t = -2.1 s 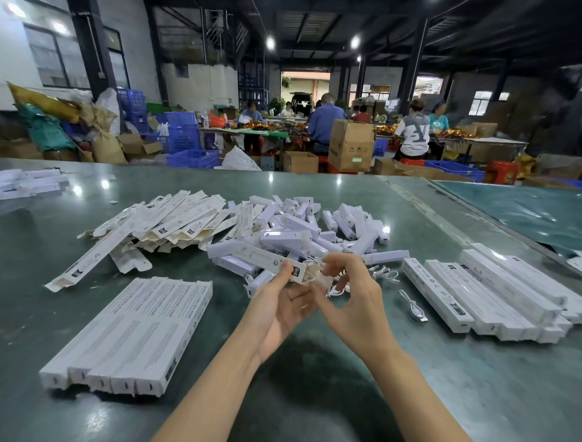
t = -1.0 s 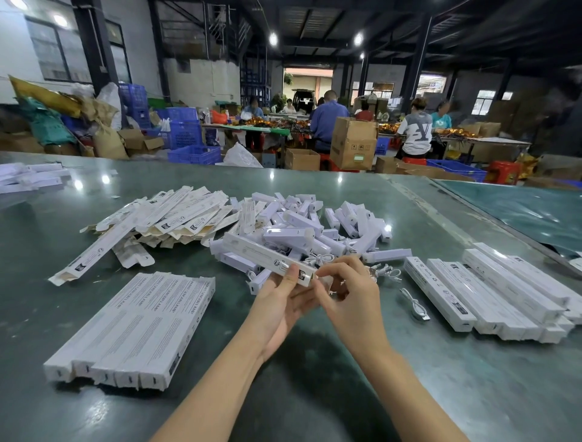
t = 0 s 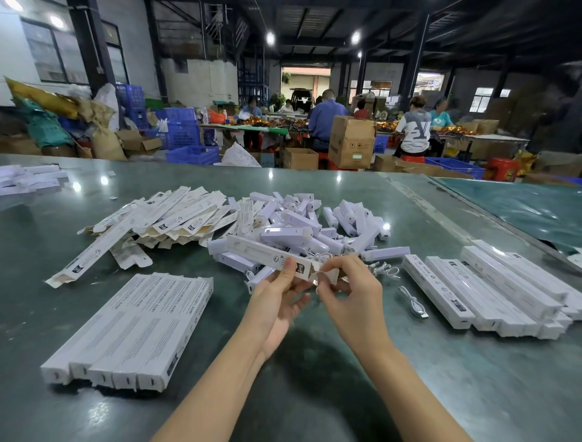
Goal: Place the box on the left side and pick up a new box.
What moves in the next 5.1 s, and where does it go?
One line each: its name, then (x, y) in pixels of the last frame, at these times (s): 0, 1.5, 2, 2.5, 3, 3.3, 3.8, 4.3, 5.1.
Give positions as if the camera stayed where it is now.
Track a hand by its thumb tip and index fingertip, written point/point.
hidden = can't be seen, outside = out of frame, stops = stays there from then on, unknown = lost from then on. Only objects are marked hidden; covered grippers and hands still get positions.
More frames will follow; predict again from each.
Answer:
white printed lamp box: (271, 257) (268, 255) (272, 257) (270, 266) (268, 270) (271, 275) (275, 278) (275, 276) (278, 265)
left hand: (296, 260)/(308, 266) (291, 257)/(304, 261) (296, 257)/(310, 261) (295, 258)/(303, 260) (297, 263)/(303, 263) (299, 269)/(304, 266) (300, 272)/(306, 271) (300, 271)/(310, 267) (293, 258)/(304, 260)
right hand: (321, 277)/(322, 272) (316, 269)/(309, 259) (320, 269)/(316, 263) (311, 275)/(311, 271) (311, 274)/(311, 265) (314, 280)/(313, 271) (313, 281)/(314, 278) (314, 281)/(312, 267) (290, 309)/(291, 287)

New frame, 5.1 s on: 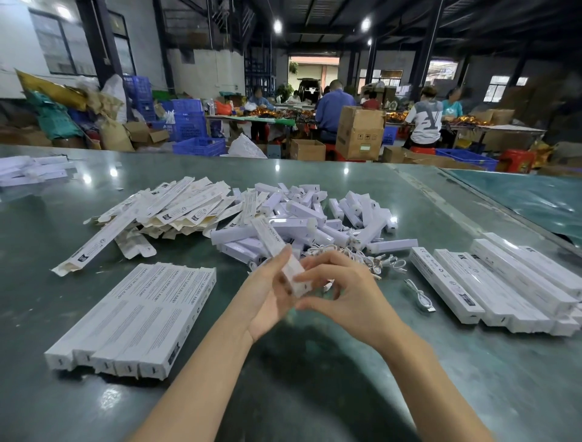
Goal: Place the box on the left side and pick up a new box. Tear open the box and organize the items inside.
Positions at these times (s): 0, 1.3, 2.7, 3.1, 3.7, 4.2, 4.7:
white printed lamp box: (280, 255) (207, 290) (198, 325) stops
white printed lamp box: hidden hidden (264, 208) (272, 268) (303, 255) (272, 251) (270, 247)
left hand: (297, 249)/(308, 251) (216, 307)/(220, 277) (188, 206)/(204, 213) (218, 218)/(223, 233) (312, 252)/(319, 252) (277, 252)/(275, 240) (282, 254)/(277, 236)
right hand: (293, 301)/(294, 278) (305, 290)/(298, 277) (313, 263)/(326, 239) (286, 303)/(298, 248) (330, 279)/(322, 245) (327, 274)/(328, 269) (323, 279)/(326, 276)

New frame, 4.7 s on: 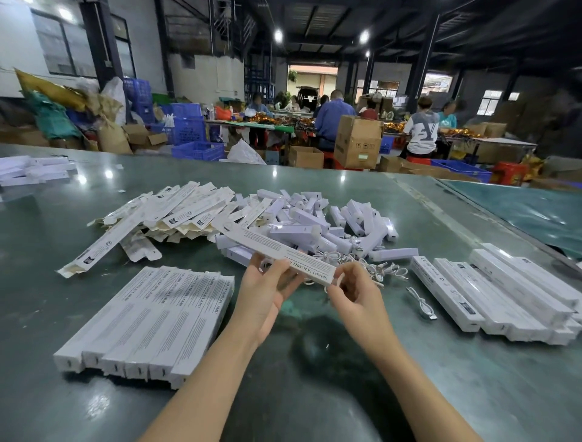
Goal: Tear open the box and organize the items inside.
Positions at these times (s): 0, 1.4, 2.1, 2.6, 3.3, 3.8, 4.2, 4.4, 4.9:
white printed lamp box: (277, 252) (278, 254) (284, 256) (277, 256) (233, 241) (228, 245) (219, 245) (219, 244) (224, 244)
white bar-shaped lamp: (295, 233) (295, 233) (295, 233) (295, 233) (289, 233) (333, 241) (310, 261) (304, 267) (312, 256)
left hand: (289, 260)/(284, 242) (284, 259)/(283, 248) (269, 272)/(294, 235) (304, 257)/(314, 282) (266, 244)/(272, 259) (258, 240)/(269, 262) (249, 236)/(264, 257) (250, 238)/(264, 258) (255, 239)/(268, 258)
right hand: (329, 285)/(332, 283) (329, 277)/(319, 274) (306, 287)/(317, 250) (311, 297)/(306, 264) (316, 237)/(302, 216) (357, 246)/(352, 240) (339, 257)/(331, 256) (332, 262)/(323, 261) (342, 252)/(335, 250)

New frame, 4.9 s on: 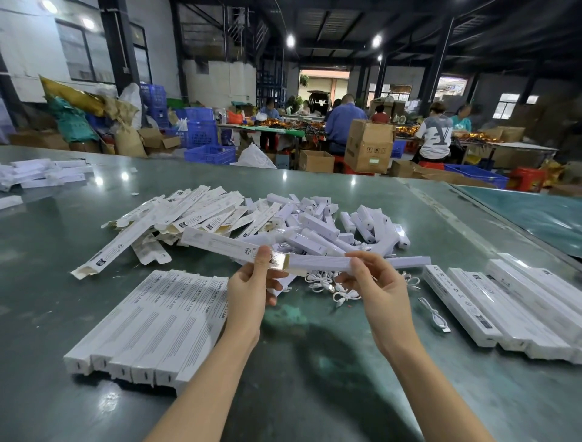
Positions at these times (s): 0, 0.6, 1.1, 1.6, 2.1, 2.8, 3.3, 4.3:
white printed lamp box: (233, 250) (232, 244) (231, 243) (236, 261) (227, 257) (248, 253) (271, 265) (268, 263)
white bar-shaped lamp: (322, 263) (327, 263) (329, 254) (323, 253) (318, 263) (346, 274) (365, 281) hidden
left hand: (265, 245)/(277, 264) (269, 245)/(275, 257) (271, 246)/(275, 255) (273, 248)/(285, 261) (260, 245)/(275, 261) (287, 253)/(291, 265) (317, 276)/(314, 278) (305, 267)/(317, 267)
right hand: (352, 260)/(345, 258) (356, 261)/(349, 256) (359, 262)/(354, 258) (353, 261)/(348, 255) (349, 265)/(342, 261) (376, 254)/(368, 274) (400, 262)/(393, 285) (342, 258)/(324, 263)

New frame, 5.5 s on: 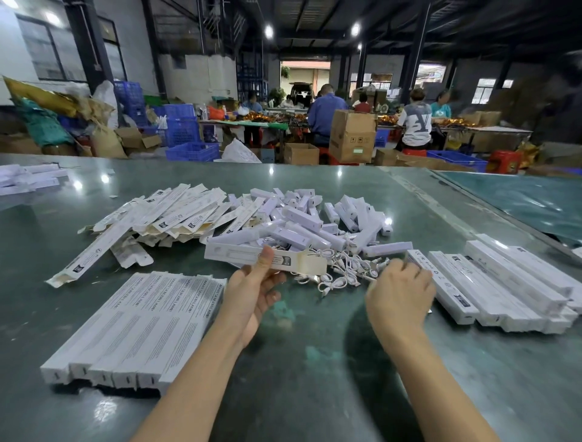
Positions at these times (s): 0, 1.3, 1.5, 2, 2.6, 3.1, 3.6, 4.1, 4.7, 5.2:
white printed lamp box: (256, 257) (243, 255) (244, 257) (258, 258) (263, 260) (256, 258) (263, 259) (251, 255) stops
left hand: (273, 251)/(278, 257) (249, 241)/(266, 253) (254, 245)/(270, 254) (274, 252)/(282, 256) (281, 252)/(286, 257) (273, 250)/(285, 256) (276, 249)/(291, 260) (275, 252)/(267, 246) (273, 251)/(263, 244) (275, 252)/(268, 243)
right hand: (389, 279)/(397, 270) (314, 256)/(312, 248) (308, 265)/(303, 259) (306, 270)/(310, 278) (308, 271)/(309, 284) (292, 281)/(298, 268) (301, 271)/(304, 268) (299, 270)/(302, 265) (300, 271)/(295, 258) (301, 273)/(298, 260)

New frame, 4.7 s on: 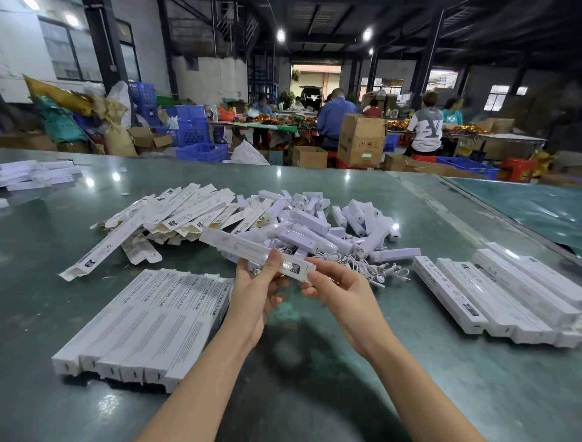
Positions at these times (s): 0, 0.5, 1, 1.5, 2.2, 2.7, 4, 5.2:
white printed lamp box: (257, 254) (261, 254) (280, 257) (303, 262) (291, 268) (293, 263) stops
left hand: (281, 252)/(271, 246) (284, 254)/(276, 244) (293, 258)/(284, 243) (251, 246)/(258, 242) (247, 252)/(247, 239) (236, 239)/(256, 233) (243, 241)/(254, 228) (245, 248)/(253, 245)
right hand: (307, 274)/(303, 260) (309, 276)/(306, 263) (320, 269)/(326, 262) (342, 271)/(350, 267) (327, 280)/(336, 279) (328, 278)/(339, 278) (334, 281)/(339, 281) (337, 280)/(341, 277)

